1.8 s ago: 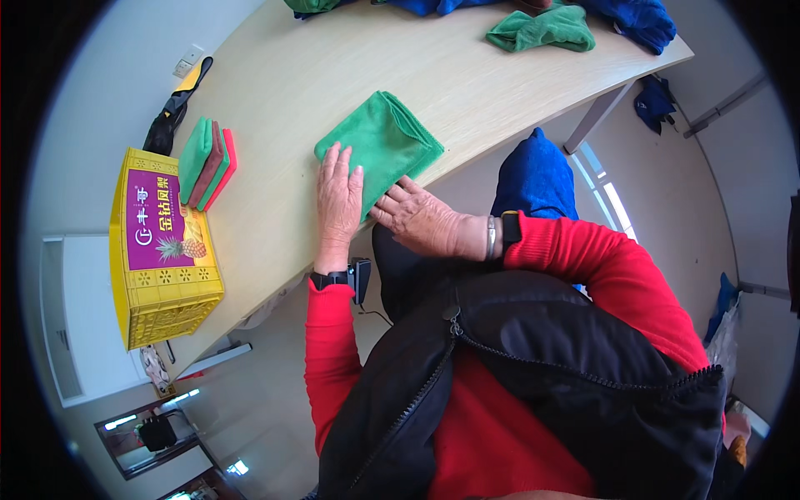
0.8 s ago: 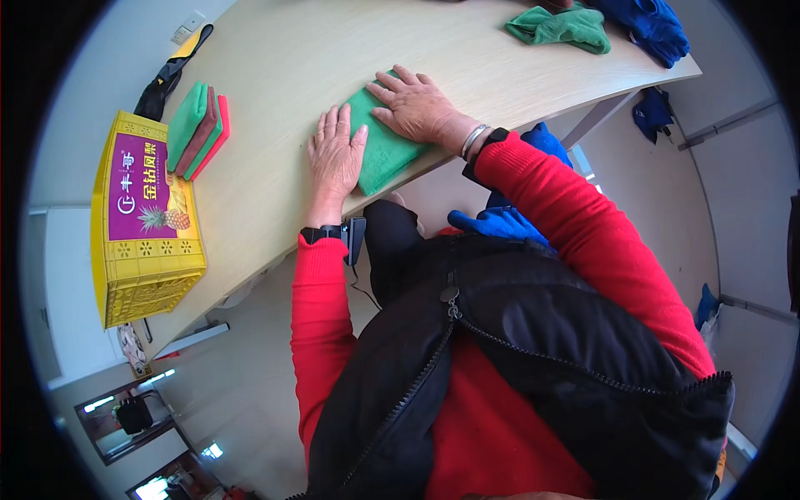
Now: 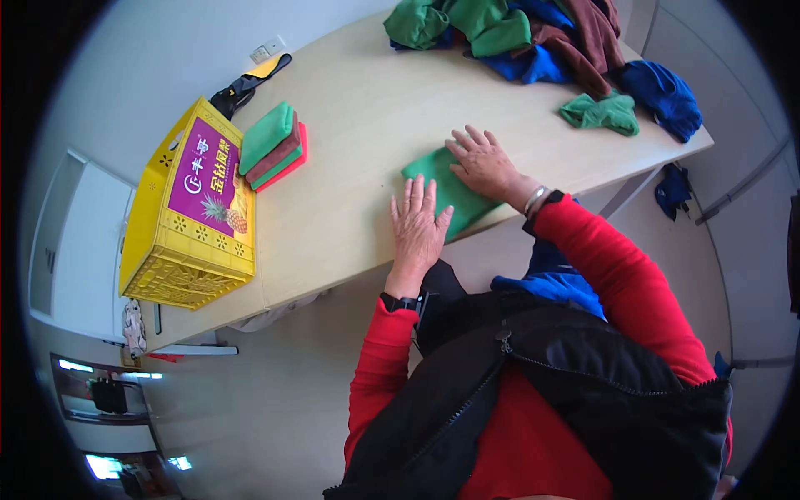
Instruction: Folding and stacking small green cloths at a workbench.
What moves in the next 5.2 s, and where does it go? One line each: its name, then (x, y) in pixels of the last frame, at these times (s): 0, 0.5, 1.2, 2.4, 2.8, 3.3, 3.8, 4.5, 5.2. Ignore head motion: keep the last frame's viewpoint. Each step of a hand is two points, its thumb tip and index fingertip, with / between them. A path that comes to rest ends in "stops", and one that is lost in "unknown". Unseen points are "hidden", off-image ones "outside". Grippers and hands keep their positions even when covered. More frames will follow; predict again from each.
green microfiber cloth: (450, 186) (450, 186) (450, 186) (450, 186) (450, 186) (450, 186) (450, 186) (450, 186) (398, 262)
left hand: (453, 212)/(431, 183) (459, 206)/(433, 177) (460, 209)/(432, 179) (469, 207)/(436, 178) (463, 198)/(432, 170) (466, 202)/(436, 175) (451, 199)/(424, 176) (450, 217)/(426, 193) (370, 275)/(380, 264)
right hand: (452, 170)/(448, 145) (465, 172)/(458, 149) (469, 171)/(462, 147) (459, 167)/(454, 145) (451, 161)/(444, 135) (460, 170)/(454, 148) (467, 195)/(457, 170) (441, 171)/(438, 147) (424, 233)/(408, 206)

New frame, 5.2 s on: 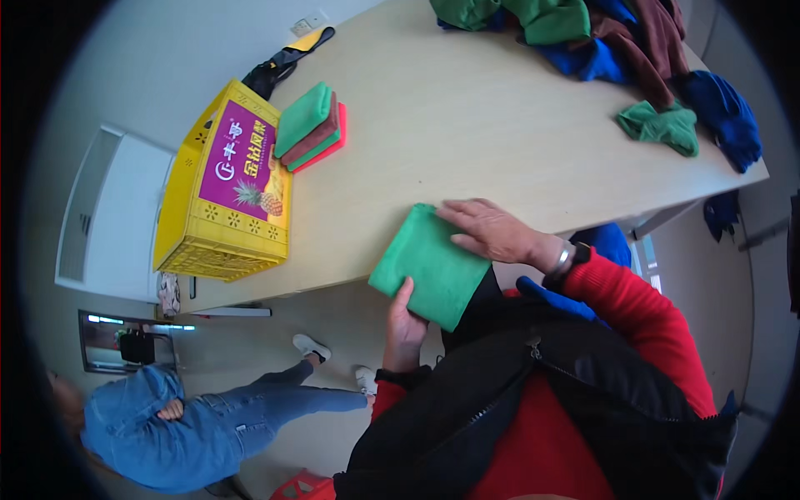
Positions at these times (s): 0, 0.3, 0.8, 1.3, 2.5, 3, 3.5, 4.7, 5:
green microfiber cloth: (431, 264) (328, 185) (284, 120) (292, 112) stops
green microfiber cloth: (660, 126) (660, 126) (660, 126) (660, 126) (504, 195) (462, 172) (479, 158) (440, 54) (473, 148)
left hand: (401, 275)/(414, 260) (299, 178)/(307, 171) (272, 119)/(280, 117) (266, 135)/(279, 132) (433, 211)/(444, 189) (357, 157)/(358, 139) (365, 201)/(367, 185) (311, 88)/(307, 84) (373, 209)/(375, 202)
right hand: (461, 238)/(448, 207) (533, 214)/(525, 183) (531, 220)/(527, 185) (513, 214)/(513, 188) (518, 195)/(514, 188) (538, 139)/(540, 130) (561, 183)/(558, 178) (569, 49)/(559, 40) (559, 205)/(550, 194)

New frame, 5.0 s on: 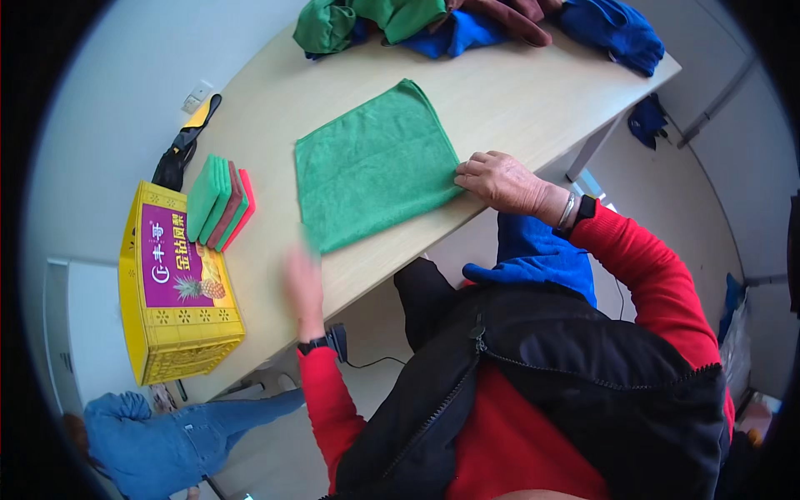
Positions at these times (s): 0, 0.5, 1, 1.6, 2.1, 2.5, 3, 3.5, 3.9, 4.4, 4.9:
green microfiber cloth: (372, 166) (373, 188) (354, 185) (354, 185) (351, 192) (348, 181) (343, 174) (349, 175) (344, 179) (342, 182) (366, 188)
left hand: (307, 261)/(306, 253) (285, 264)/(282, 256) (325, 224)/(309, 210) (352, 246)/(322, 236) (310, 242)/(294, 226) (295, 192)/(291, 166) (363, 219)/(338, 197) unknown
right hand: (474, 184)/(462, 178) (446, 249)/(445, 243) (387, 204)/(369, 180) (423, 147)/(410, 125) (433, 143)/(432, 139) (430, 219)/(433, 213) (405, 105)/(410, 92) (413, 107)/(413, 103) (411, 127)/(412, 121) (413, 129)/(411, 128) (460, 144)/(450, 129)

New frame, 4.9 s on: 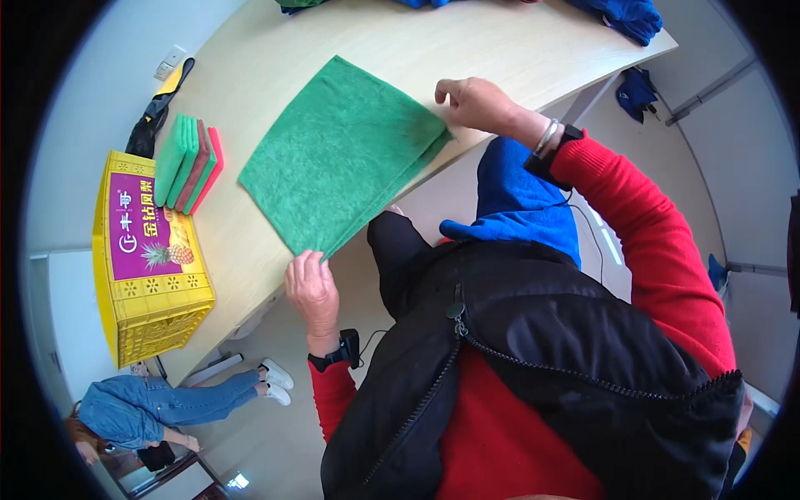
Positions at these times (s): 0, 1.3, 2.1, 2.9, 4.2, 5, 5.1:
green microfiber cloth: (340, 156) (322, 151) (318, 155) (330, 158) (329, 156) (332, 192) (331, 194)
left hand: (322, 264)/(317, 256) (254, 196)/(254, 196) (258, 205)/(257, 215) (267, 213)/(259, 222) (275, 213)/(261, 221) (269, 257)/(263, 239) (268, 259)/(262, 241)
right hand: (447, 115)/(438, 98) (341, 76)/(347, 75) (372, 87)/(382, 87) (391, 95)/(402, 90) unknown

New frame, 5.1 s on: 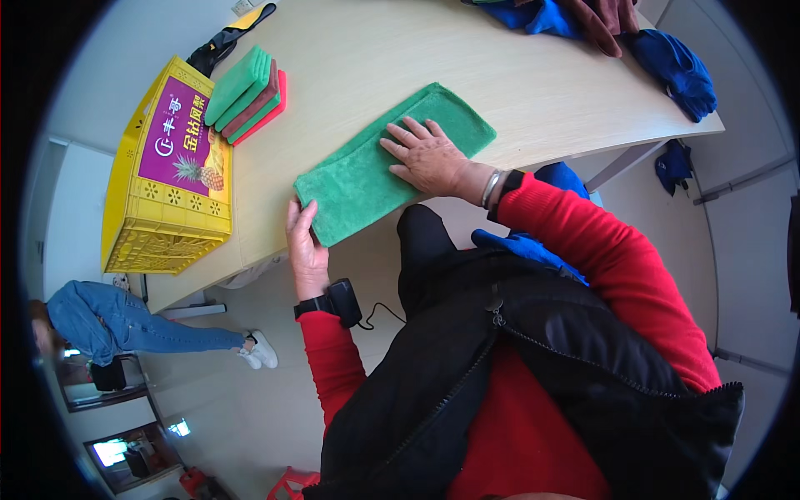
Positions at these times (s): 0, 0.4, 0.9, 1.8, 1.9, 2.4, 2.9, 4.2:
green microfiber cloth: (388, 164) (369, 165) (406, 136) stops
left hand: (311, 202)/(308, 184) (302, 189)/(290, 158) (400, 105)/(377, 76) (398, 151)/(388, 135) (399, 153)/(390, 135) (420, 175)/(389, 140) (416, 132)/(379, 115) (433, 146)/(405, 120)
right hand: (392, 171)/(386, 140) (363, 170)/(360, 142) (414, 227)/(404, 195) (431, 226)/(417, 191) (432, 227)/(416, 192) (400, 144)/(395, 117) (414, 125)/(410, 100) unknown

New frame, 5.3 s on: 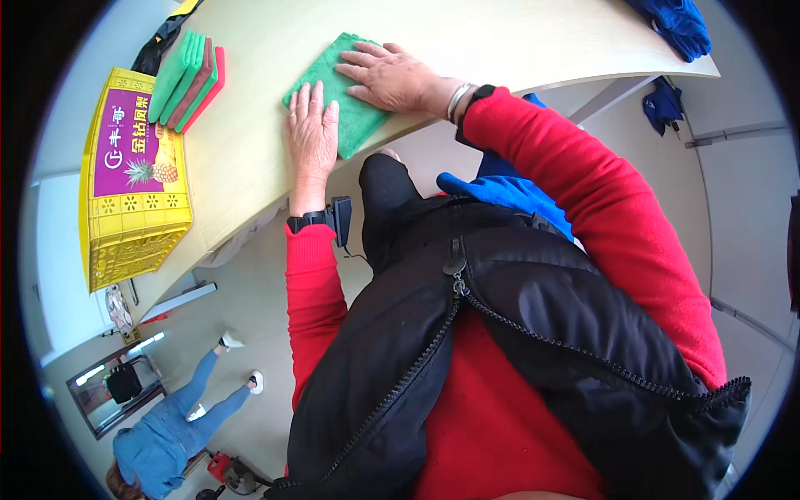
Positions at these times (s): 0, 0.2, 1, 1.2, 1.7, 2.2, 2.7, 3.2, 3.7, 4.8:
green microfiber cloth: (344, 94) (344, 94) (339, 94) (326, 106) (313, 180) (123, 64) (169, 70) (148, 75) stops
left hand: (332, 103)/(315, 83) (326, 104)/(310, 84) (310, 145)/(297, 139) (298, 171)/(298, 170) (276, 191)/(283, 177) (109, 79)/(119, 71) (153, 94)/(161, 90) unknown
right hand: (346, 86)/(337, 60) (355, 86)/(344, 62) (365, 88)/(363, 56) (347, 91)/(343, 60) (349, 133)/(333, 106) (408, 98)/(396, 73) (409, 98)/(397, 73) (597, 1)/outside unknown

